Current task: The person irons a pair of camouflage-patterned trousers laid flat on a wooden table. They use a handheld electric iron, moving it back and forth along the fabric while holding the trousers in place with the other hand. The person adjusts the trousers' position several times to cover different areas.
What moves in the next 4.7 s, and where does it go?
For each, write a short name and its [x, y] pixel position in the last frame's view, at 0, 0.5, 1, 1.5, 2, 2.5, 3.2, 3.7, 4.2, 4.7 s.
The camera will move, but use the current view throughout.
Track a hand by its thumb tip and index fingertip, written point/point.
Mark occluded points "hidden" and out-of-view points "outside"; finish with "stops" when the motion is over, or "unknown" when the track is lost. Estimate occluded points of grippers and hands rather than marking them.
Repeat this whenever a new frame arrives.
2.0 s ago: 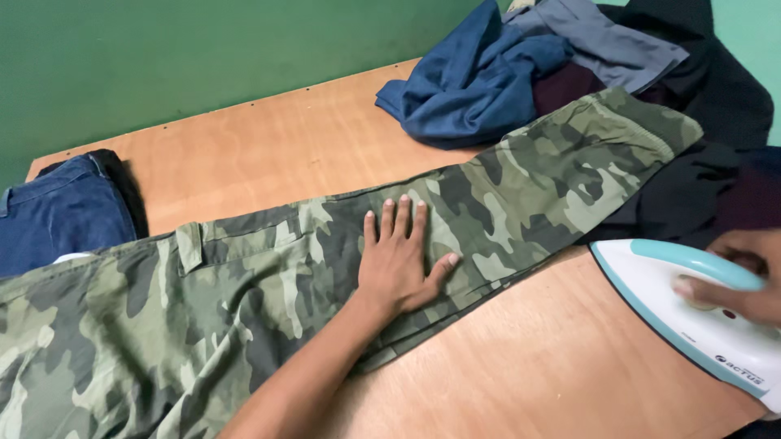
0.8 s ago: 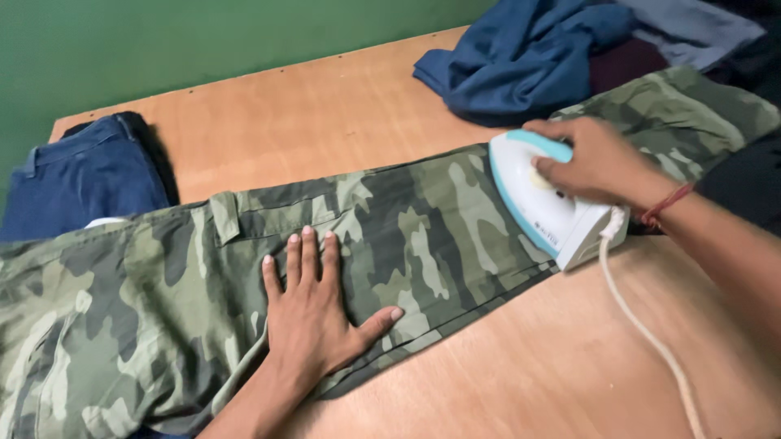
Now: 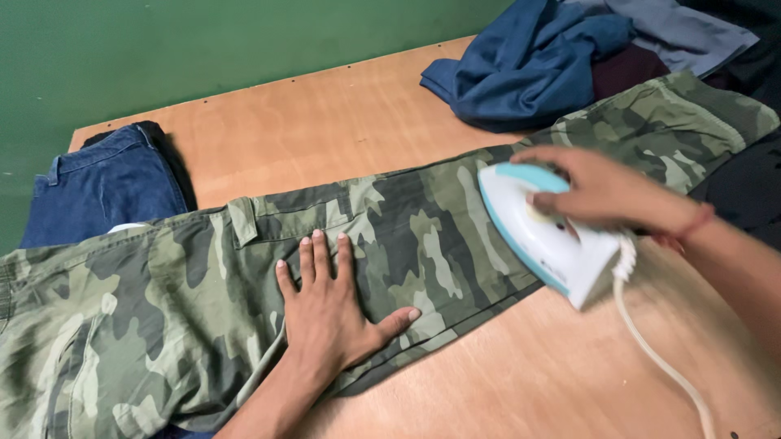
white and teal electric iron: [549, 229] [487, 203] [475, 228] [479, 252] [417, 218] [414, 242] [413, 254] [454, 269] [462, 230] [504, 198]
left hand: [414, 314]/[336, 232] [413, 317]/[337, 231] [412, 315]/[335, 231] [413, 315]/[334, 232] [414, 317]/[335, 237] [416, 332]/[325, 240] stops
right hand: [530, 203]/[518, 164] [470, 169]/[460, 138] [453, 198]/[438, 168] [453, 223]/[434, 186] [397, 184]/[390, 153] [387, 212]/[378, 182] [390, 218]/[381, 182] [434, 234]/[425, 197] [444, 194]/[441, 161] [484, 160]/[480, 128]

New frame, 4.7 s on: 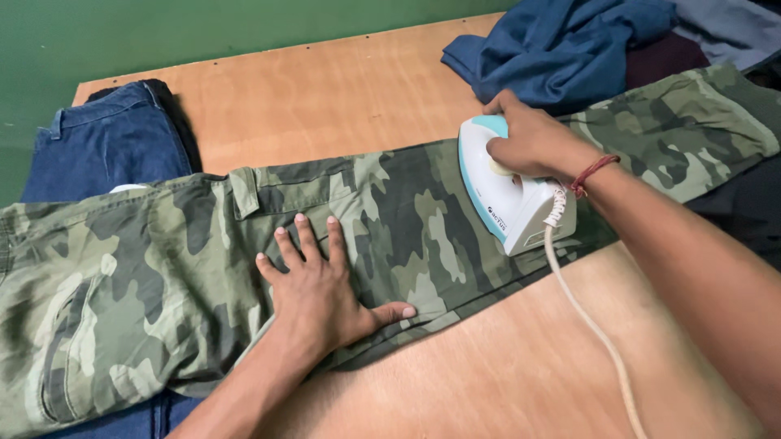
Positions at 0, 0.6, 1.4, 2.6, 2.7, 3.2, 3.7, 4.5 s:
white and teal electric iron: [511, 184] [577, 185] [601, 203] [601, 203] [601, 203] [596, 167] [647, 198] [696, 165]
black garment: [747, 205] [747, 205] outside outside stops
left hand: [410, 317]/[325, 215] [403, 313]/[325, 216] [485, 252]/[463, 186] [484, 254]/[456, 188] [483, 254]/[454, 188] [487, 267]/[465, 198] stops
right hand: [493, 145]/[491, 110] [561, 142]/[561, 107] [684, 209]/[697, 205] [639, 65]/[646, 58] [645, 73]/[649, 74] [600, 142]/[599, 89] [655, 179]/[641, 120] [711, 147]/[693, 92]

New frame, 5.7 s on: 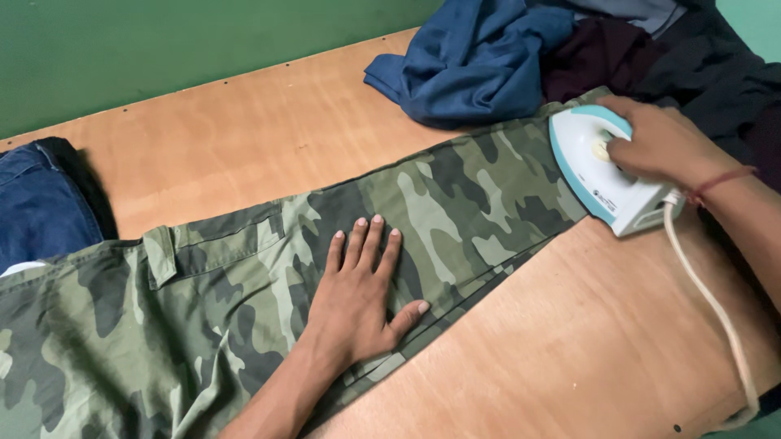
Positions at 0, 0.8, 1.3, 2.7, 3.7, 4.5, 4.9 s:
white and teal electric iron: [608, 168] [585, 187] [594, 213] [550, 196] [450, 270] [467, 223] [393, 259]
left hand: [423, 304]/[390, 229] [430, 310]/[387, 224] [436, 312]/[372, 222] [603, 324]/[555, 250] [674, 341]/[582, 251] [651, 329]/[575, 258] [631, 331]/[571, 249]
right hand: [621, 152]/[605, 101] [584, 173]/[551, 125] [580, 195]/[545, 153] [505, 201]/[537, 175] [411, 290]/[448, 247] [424, 229]/[468, 203] [349, 277]/[397, 236]

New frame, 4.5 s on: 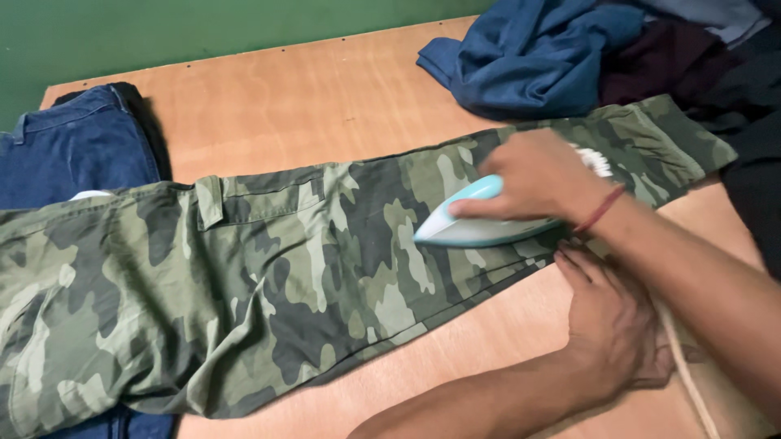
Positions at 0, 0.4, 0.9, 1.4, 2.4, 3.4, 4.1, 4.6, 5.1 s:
white and teal electric iron: [503, 210] [423, 237] [514, 176] [419, 194] [442, 175] [432, 219] [431, 244] [417, 248] [243, 312]
camouflage trousers: [348, 260] [348, 260] [348, 260] [348, 260] [348, 260] [348, 260] [348, 260] [324, 272] [326, 265]
left hand: [681, 347]/[608, 265] [659, 345]/[606, 254] [627, 310]/[530, 229] [600, 331]/[550, 241] [604, 341]/[538, 237] [574, 371]/[496, 261] [127, 287]/[69, 286] [66, 346]/[35, 330] [169, 420]/[152, 403]
right hand: [457, 212]/[505, 192] [377, 249]/[428, 217] [470, 169]/[509, 155] [369, 195]/[414, 168] [390, 170]/[446, 153] [378, 225]/[438, 201] [383, 251]/[441, 228] [365, 253]/[423, 225] [171, 334]/[233, 294]

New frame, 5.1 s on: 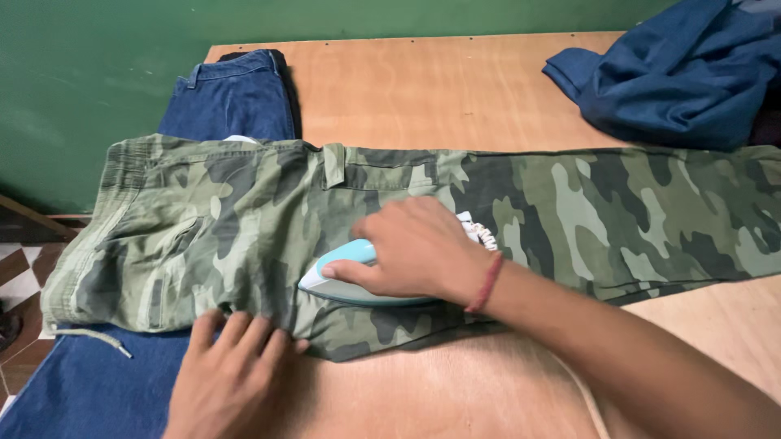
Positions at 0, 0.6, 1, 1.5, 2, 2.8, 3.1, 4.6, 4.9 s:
white and teal electric iron: [384, 271] [423, 281] [462, 287] [408, 241] [386, 220] [643, 238] [621, 252] [356, 260] [356, 260]
left hand: [297, 352]/[285, 334] [482, 410]/[467, 352] [475, 378]/[478, 357] [480, 370]/[478, 356] [475, 366]/[473, 358] [469, 371]/[467, 365] [467, 370]/[467, 363] unknown
right hand: [329, 275]/[373, 253] [399, 289]/[396, 251] [455, 290]/[406, 267] [397, 235]/[355, 213] [354, 228]/[354, 196] [605, 239]/[661, 222] [578, 257]/[623, 237] [425, 279]/[422, 255] [428, 289]/[422, 261]

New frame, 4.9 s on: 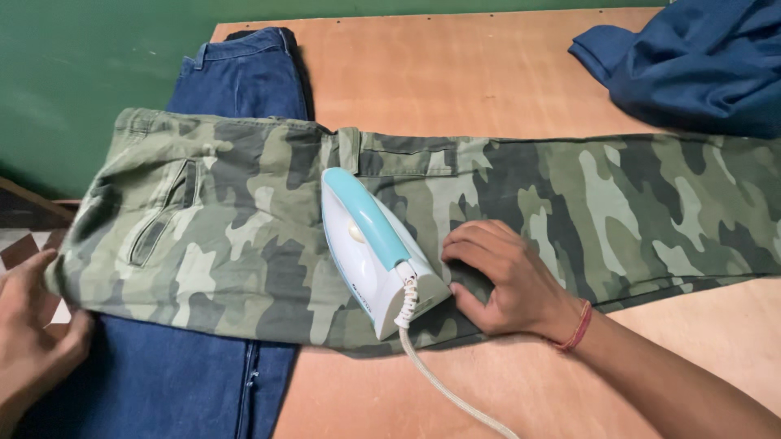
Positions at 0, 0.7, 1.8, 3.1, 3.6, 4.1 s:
white and teal electric iron: [377, 251] [377, 251] [278, 193] [180, 227] [181, 176] [141, 202]
left hand: [81, 312]/[47, 254] [76, 280]/[85, 258] [281, 160]/[265, 111] [170, 181]/[146, 133] [180, 137]/[164, 101] [140, 163]/[128, 128]
right hand: [454, 287]/[449, 258] [457, 254]/[453, 238] [406, 207]/[407, 152] [406, 203]/[407, 148] stops

